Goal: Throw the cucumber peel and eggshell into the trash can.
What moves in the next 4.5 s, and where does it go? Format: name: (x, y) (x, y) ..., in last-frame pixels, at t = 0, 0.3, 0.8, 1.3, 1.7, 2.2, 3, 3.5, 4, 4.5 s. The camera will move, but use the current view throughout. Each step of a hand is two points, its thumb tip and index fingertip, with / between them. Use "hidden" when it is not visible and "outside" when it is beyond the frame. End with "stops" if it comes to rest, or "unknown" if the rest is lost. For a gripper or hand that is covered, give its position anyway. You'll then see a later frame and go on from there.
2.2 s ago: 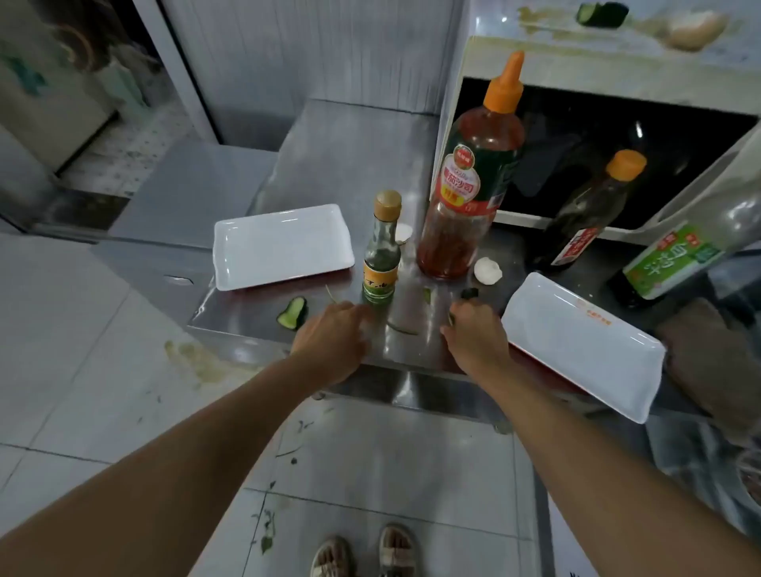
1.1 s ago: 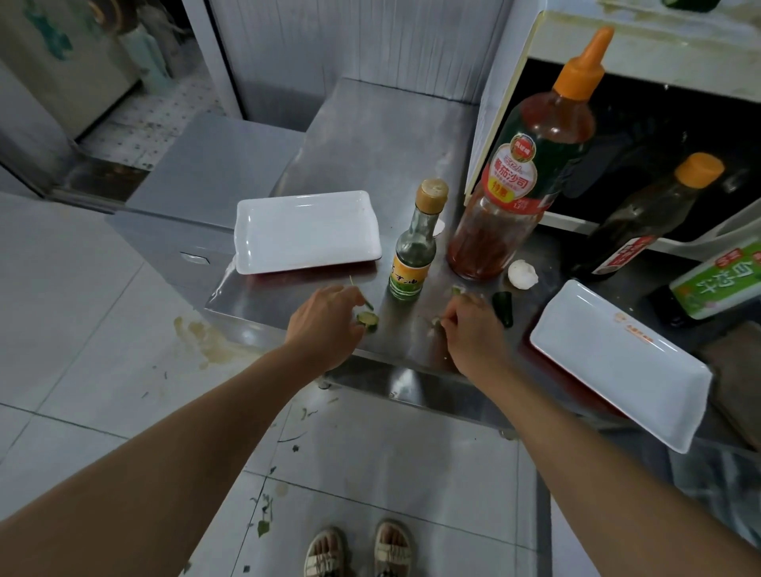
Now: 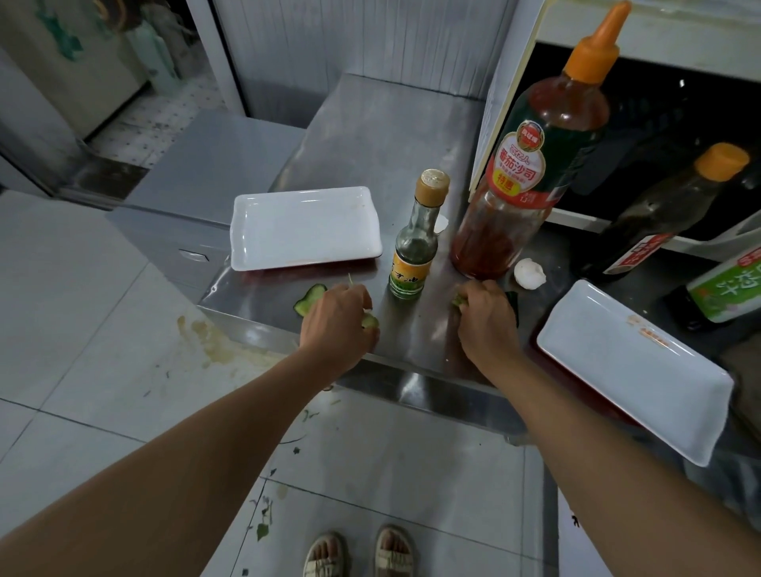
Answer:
cut cucumber piece with pale flesh: (309, 300) (309, 300) (309, 300) (309, 300) (309, 300) (309, 300) (314, 293) (322, 296) (413, 314) (439, 307)
small pale cucumber scrap: (370, 321) (392, 319) (417, 316) (400, 315) (352, 307) (297, 304) hidden hidden hidden hidden
thin cucumber peel strips: (458, 301) (470, 305) (542, 312) (494, 307) (454, 302) (349, 286) (361, 288) (411, 301) hidden hidden
left hand: (376, 321)/(369, 303) (397, 324)/(393, 305) (422, 322)/(421, 298) (406, 324)/(408, 305) (365, 321)/(360, 293) (305, 312)/(305, 289) (324, 302)/(315, 284) (334, 309)/(319, 284) (412, 323)/(416, 302) (439, 316)/(443, 294)
right hand: (473, 294)/(465, 294) (479, 298)/(469, 304) (534, 298)/(527, 286) (522, 287)/(515, 292) (437, 293)/(433, 297) (351, 293)/(356, 284) (369, 286)/(375, 285) (412, 305)/(410, 304) (521, 296)/(520, 301) (493, 296)/(520, 276)

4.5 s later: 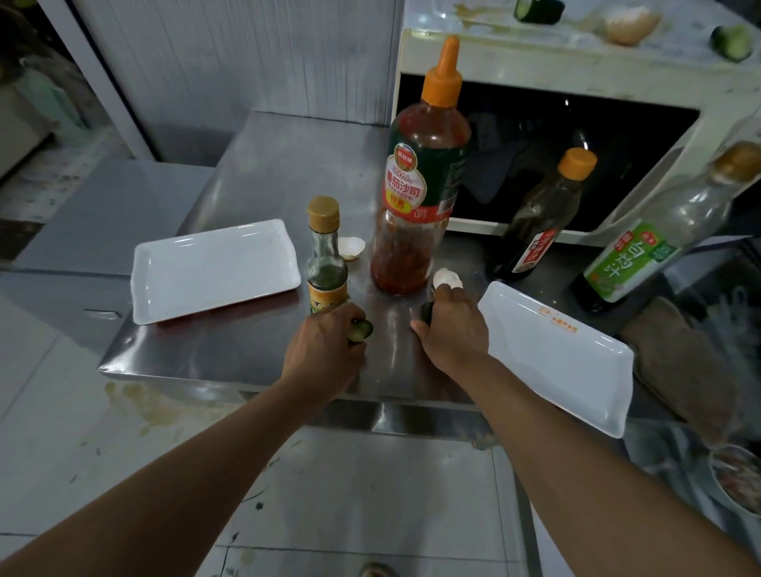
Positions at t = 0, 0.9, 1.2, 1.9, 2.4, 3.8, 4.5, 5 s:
cut cucumber piece with pale flesh: (360, 330) (388, 314) (390, 298) (440, 204) (552, 125) outside hidden hidden
thin cucumber peel strips: hidden hidden (481, 265) (578, 194) (716, 92) outside hidden hidden
dark green cucumber end: (427, 313) (458, 299) (473, 283) (580, 199) (692, 125) outside hidden hidden
left hand: (362, 338)/(363, 315) (385, 327)/(392, 303) (385, 302)/(397, 291) (438, 219)/(451, 189) (554, 145)/(564, 94) outside unknown
right hand: (415, 309)/(438, 286) (449, 300)/(458, 292) (466, 287)/(474, 286) (569, 189)/(562, 206) (692, 111)/(679, 138) outside unknown

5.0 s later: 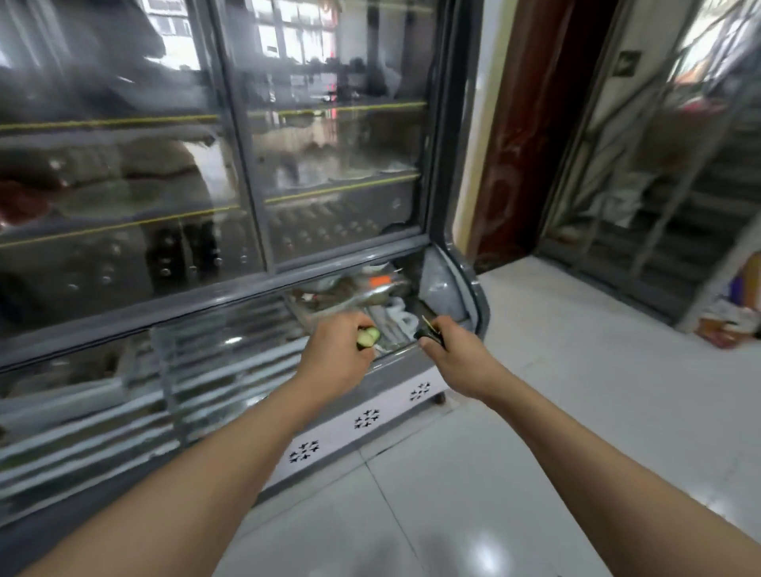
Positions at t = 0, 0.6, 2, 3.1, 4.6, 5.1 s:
cut cucumber piece with pale flesh: (367, 337) (566, 314) (651, 214) (580, 174) (492, 190) (489, 211)
thin cucumber peel strips: (428, 322) (630, 307) (691, 210) (601, 169) (488, 180) (478, 204)
dark green cucumber end: (428, 334) (625, 314) (686, 212) (603, 173) (491, 182) (480, 205)
left hand: (373, 348)/(377, 327) (569, 321)/(572, 306) (655, 217)/(653, 211) (584, 177)/(580, 173) (493, 188)/(488, 188) (489, 209)/(484, 210)
right hand: (419, 335)/(427, 339) (621, 313)/(622, 320) (683, 211)/(684, 215) (600, 172)/(600, 174) (492, 181)/(489, 184) (482, 204)/(478, 207)

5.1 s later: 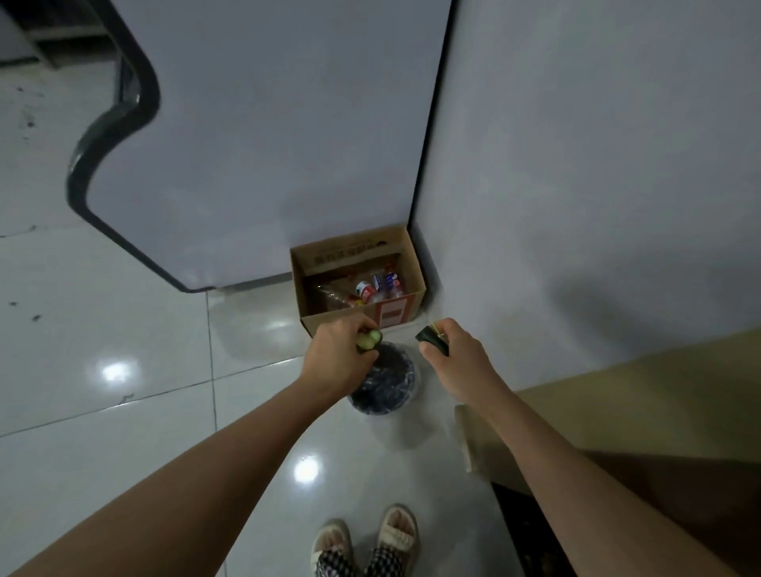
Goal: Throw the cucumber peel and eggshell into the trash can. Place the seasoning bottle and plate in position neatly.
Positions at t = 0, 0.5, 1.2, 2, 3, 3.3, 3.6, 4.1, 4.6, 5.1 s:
cut cucumber piece with pale flesh: (369, 339) (356, 370) (367, 374) hidden hidden hidden hidden hidden hidden hidden
thin cucumber peel strips: (436, 330) (398, 355) (381, 365) hidden hidden hidden hidden hidden hidden hidden
dark green cucumber end: (432, 339) (397, 362) (379, 372) hidden hidden hidden hidden hidden hidden hidden
left hand: (379, 348)/(377, 326) (363, 376)/(361, 363) (365, 378)/(366, 364) (352, 373)/(351, 350) (169, 367)/(145, 305) outside outside unknown
right hand: (421, 338)/(425, 328) (391, 363)/(395, 356) (377, 376)/(382, 369) (378, 381)/(383, 353) (224, 362)/(209, 284) (27, 390)/outside outside unknown

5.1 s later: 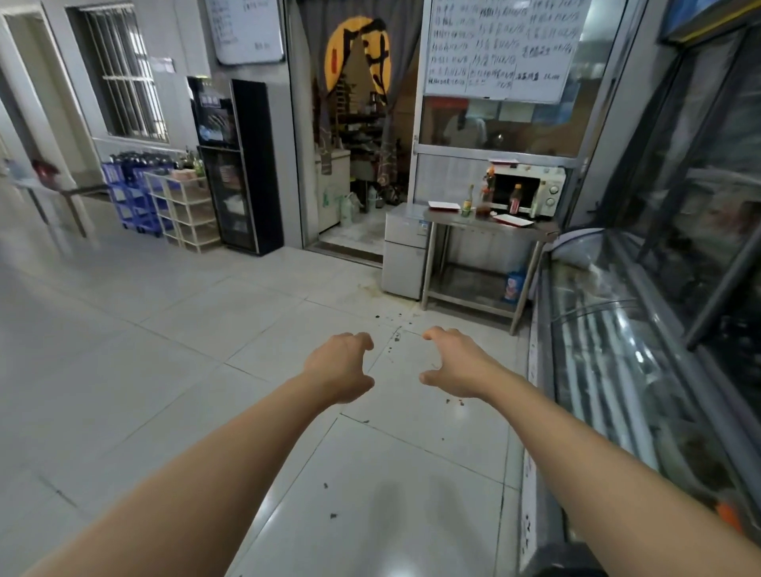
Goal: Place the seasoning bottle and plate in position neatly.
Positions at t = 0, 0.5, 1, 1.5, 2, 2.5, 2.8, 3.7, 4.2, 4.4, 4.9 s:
left hand: (367, 374)/(370, 337) (345, 278)/(352, 258) (381, 245)/(387, 232) (425, 217)/(429, 206) (449, 194)/(453, 186) (460, 186)/(464, 179) (472, 183)/(475, 175) (469, 185)/(470, 182) (465, 192)/(465, 190) (464, 196)/(464, 193) (464, 200)/(462, 196)
right hand: (418, 371)/(422, 331) (377, 285)/(392, 258) (402, 247)/(415, 229) (442, 219)/(450, 205) (461, 194)/(470, 184) (473, 184)/(480, 176) (487, 180)/(493, 172) (487, 189)/(494, 185) (488, 201)/(495, 199) (488, 207)/(494, 203) (489, 216)/(494, 212)

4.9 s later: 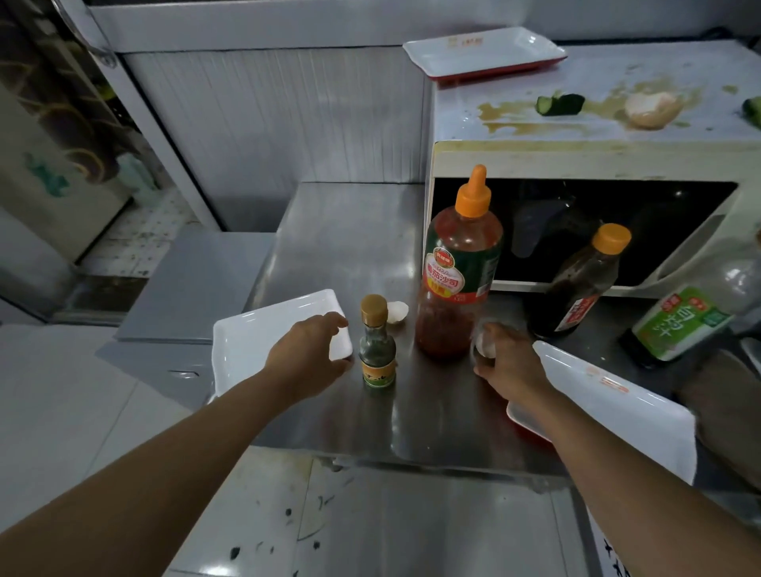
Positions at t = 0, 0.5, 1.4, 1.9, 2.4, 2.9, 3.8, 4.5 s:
white eggshell half: (485, 343) (491, 346) (466, 377) (474, 378) (474, 379) (473, 345) (737, 224) outside
white eggshell half: (396, 312) (396, 312) (396, 312) (400, 314) (401, 313) (377, 258) (544, 159) (680, 82)
left hand: (356, 357)/(344, 317) (347, 354)/(348, 307) (360, 321)/(379, 295) (391, 326)/(410, 301) (393, 326)/(411, 305) (369, 274)/(388, 244) (562, 193)/(560, 138) (717, 92)/(693, 52)
right hand: (473, 361)/(484, 323) (477, 357)/(485, 333) (440, 382)/(464, 362) (449, 383)/(470, 365) (450, 381)/(473, 362) (443, 349)/(470, 322) (691, 238)/(735, 188) outside

